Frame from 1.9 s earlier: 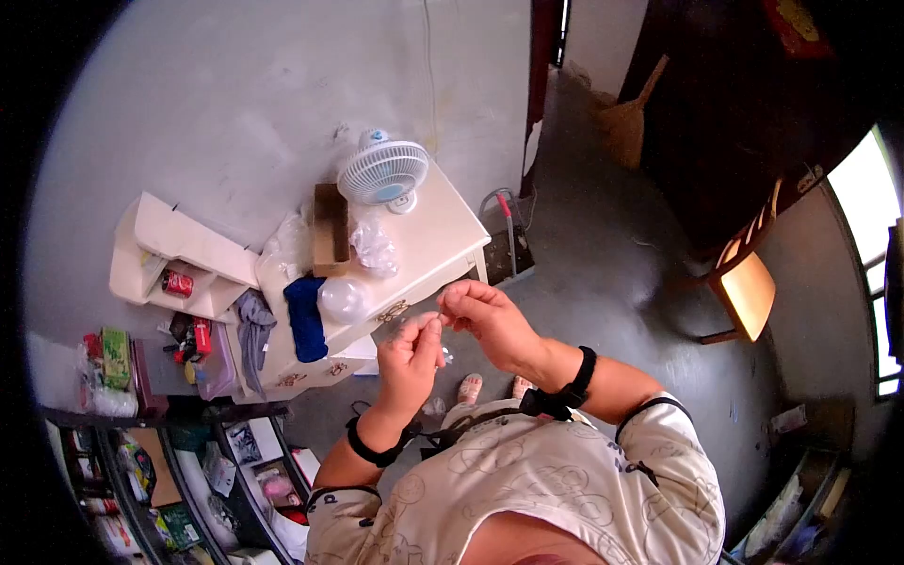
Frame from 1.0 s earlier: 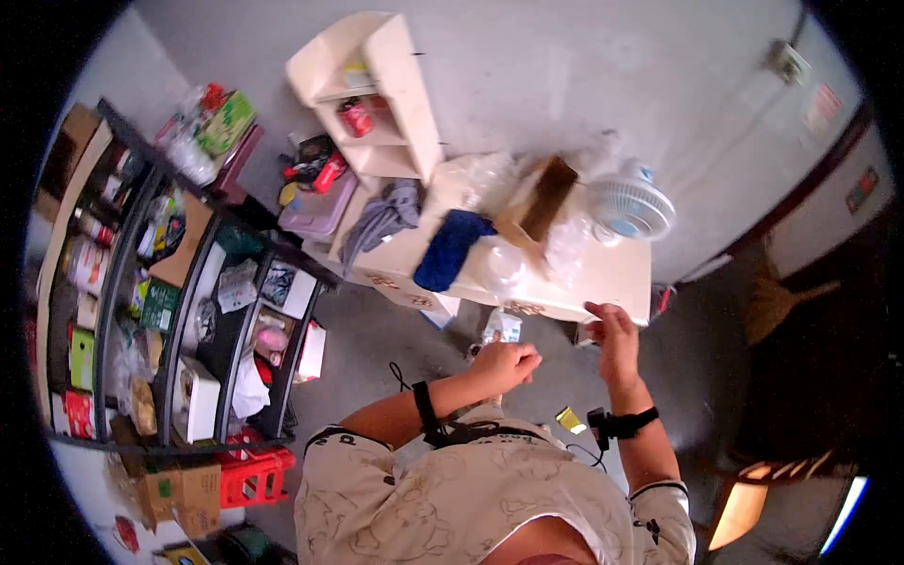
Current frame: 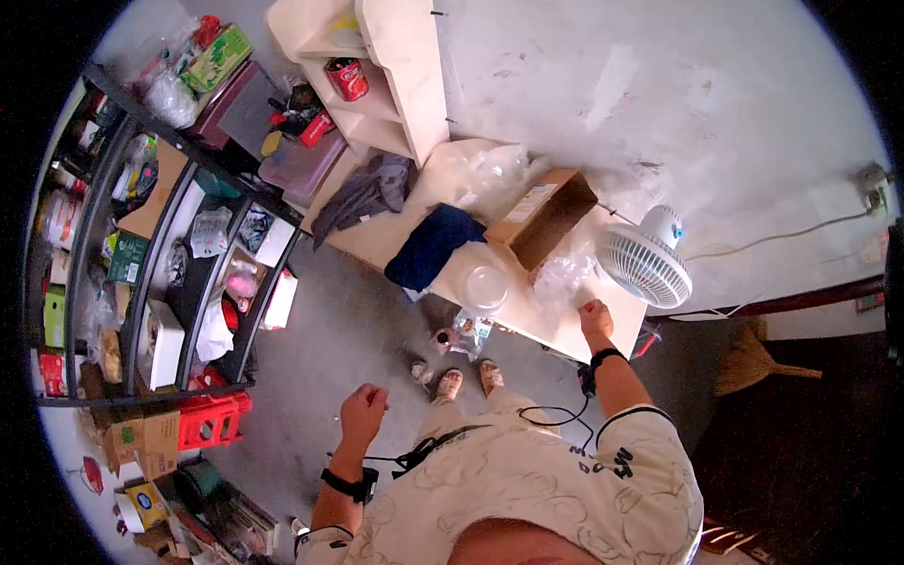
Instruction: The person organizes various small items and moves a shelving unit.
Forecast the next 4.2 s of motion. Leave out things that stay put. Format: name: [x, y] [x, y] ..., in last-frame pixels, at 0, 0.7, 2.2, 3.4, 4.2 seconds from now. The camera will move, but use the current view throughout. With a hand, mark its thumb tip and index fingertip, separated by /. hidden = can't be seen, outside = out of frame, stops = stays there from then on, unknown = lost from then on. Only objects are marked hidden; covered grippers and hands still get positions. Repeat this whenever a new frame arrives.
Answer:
small open brown cardboard box: [544, 218] [571, 217] [412, 171] [404, 179] [407, 178]
dark teal container: hidden hidden [427, 102] [427, 102] [408, 120]
left hand: [384, 387]/[380, 393] [370, 390]/[369, 393] [274, 242]/[279, 236] [352, 193]/[356, 193] [353, 176]/[352, 180]
right hand: [583, 302]/[585, 304] [532, 250]/[539, 248] [368, 199]/[371, 199] [369, 118]/[381, 103] [360, 109]/[373, 81]

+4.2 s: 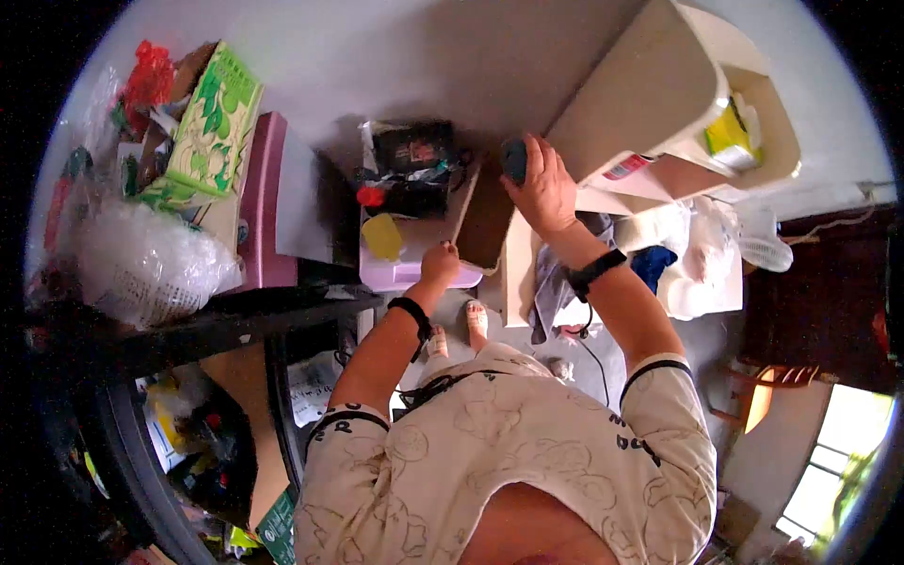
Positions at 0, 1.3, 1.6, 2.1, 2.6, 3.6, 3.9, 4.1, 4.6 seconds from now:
small open brown cardboard box: [483, 216] [489, 176] [481, 183] [493, 162] stops
dark teal container: [516, 161] [529, 129] [523, 132] [531, 131] stops
small container with yellow lid: [381, 236] [381, 236] [381, 236] [376, 234] [407, 227] [568, 173] [596, 167] [614, 162] [597, 170]
left hand: [455, 247]/[449, 250] [469, 212]/[457, 208] [469, 235]/[452, 222] [383, 243]/[358, 235] [434, 232]/[379, 221] [581, 191]/[534, 147] [614, 181]/[587, 159] [636, 179]/[617, 162] [627, 191]/[602, 157]
right hand: [509, 173]/[531, 131] [517, 123]/[546, 97] [516, 127]/[528, 98] [563, 234]/[563, 218] [626, 283]/[630, 272] [654, 261]/[658, 250] [673, 265]/[677, 255] [690, 269]/[694, 259] [713, 270]/[716, 262]

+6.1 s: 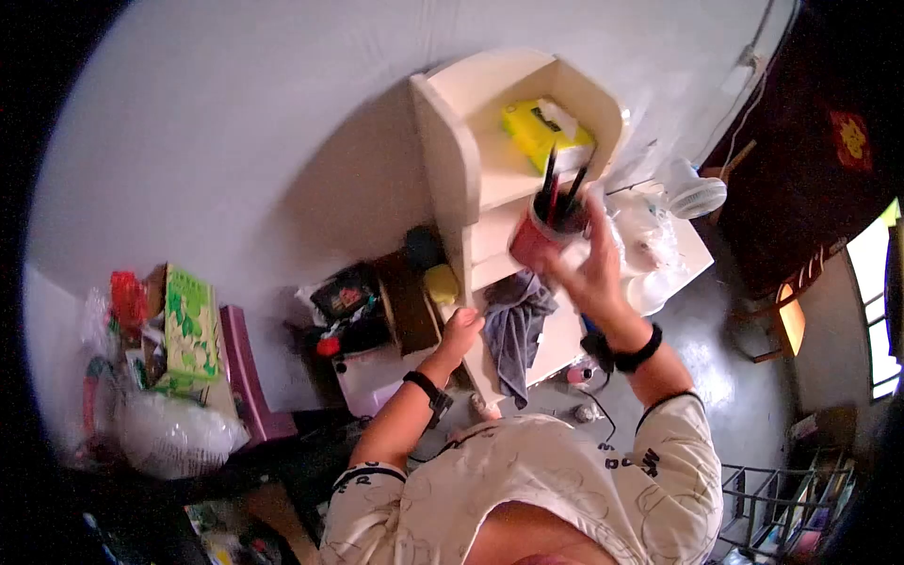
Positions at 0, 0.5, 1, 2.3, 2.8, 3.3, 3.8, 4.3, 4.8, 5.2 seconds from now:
red can holding pens: [545, 233] [480, 136] [688, 187] stops
gray plastic tiered shelving cart: [777, 511] [777, 511] [777, 511] [777, 511] [777, 511] [777, 511] [777, 511] [777, 511] [832, 353] [828, 358]
green and white carton: hidden hidden hidden hidden hidden hidden hidden hidden [879, 312] [861, 312]
left hand: [482, 315]/[476, 308] [437, 400]/[432, 389] [627, 451]/[625, 449] [813, 343]/[810, 344] [839, 351]/[837, 351] [839, 351]/[837, 351] [830, 339]/[825, 339] [827, 343]/[823, 344] [827, 336]/[822, 334] [822, 341]/[818, 343]
right hand: [539, 248]/[581, 187] [447, 156]/[481, 115] [750, 336]/[760, 302] [836, 418]/[842, 417] [846, 421]/[847, 422] [850, 379]/[849, 382] [853, 416]/[851, 417] [848, 408]/[848, 403] [854, 398]/[850, 395] [848, 403]/[845, 400]

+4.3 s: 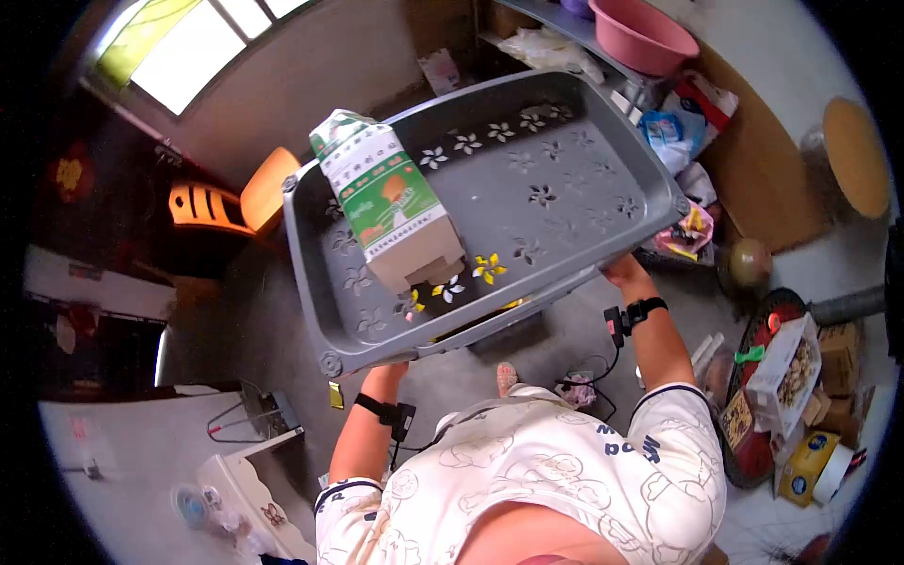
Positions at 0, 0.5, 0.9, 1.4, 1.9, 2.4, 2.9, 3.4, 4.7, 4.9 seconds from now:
gray plastic tiered shelving cart: [483, 226] [461, 227] [468, 234] [463, 237] [182, 482] stops
green and white carton: [387, 201] [362, 191] [380, 196] [399, 191] [387, 184] [294, 357] outside outside outside outside
left hand: [410, 309]/[413, 304] [393, 314]/[392, 308] [403, 317]/[407, 314] [338, 316]/[336, 307] [464, 247]/[354, 221] [287, 396]/[276, 351] outside outside outside outside
right hand: [595, 244]/[588, 231] [579, 249]/[571, 232] [579, 256]/[572, 242] [568, 264]/[562, 250] [585, 273]/[576, 253] [583, 268]/[581, 260] [483, 462]/[478, 457] outside outside outside

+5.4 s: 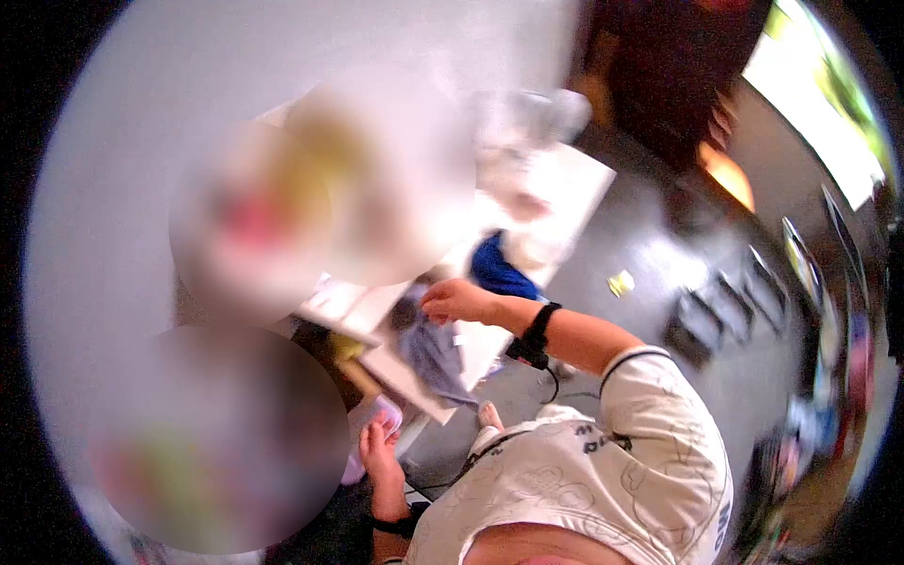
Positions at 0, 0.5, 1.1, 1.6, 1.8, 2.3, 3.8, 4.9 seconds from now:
gray plastic tiered shelving cart: [756, 290] [756, 290] [756, 290] [756, 290] [756, 290] [606, 126] [526, 62] [469, 86]
green and white carton: [319, 348] [238, 398] hidden hidden hidden hidden hidden hidden
left hand: [375, 420]/[380, 412] [408, 324]/[421, 326] [545, 202]/[547, 201] [567, 144]/[565, 151] [554, 149]/[556, 159] [535, 154]/[529, 146] [368, 53]/[384, 56] [351, 157]/[357, 154]
right hand: [429, 300]/[428, 305] [581, 242]/[578, 245] [686, 253]/[682, 251] [697, 213]/[695, 216] [700, 193]/[701, 197] [679, 168]/[681, 167] [627, 88]/[627, 83] [599, 148]/[593, 109]

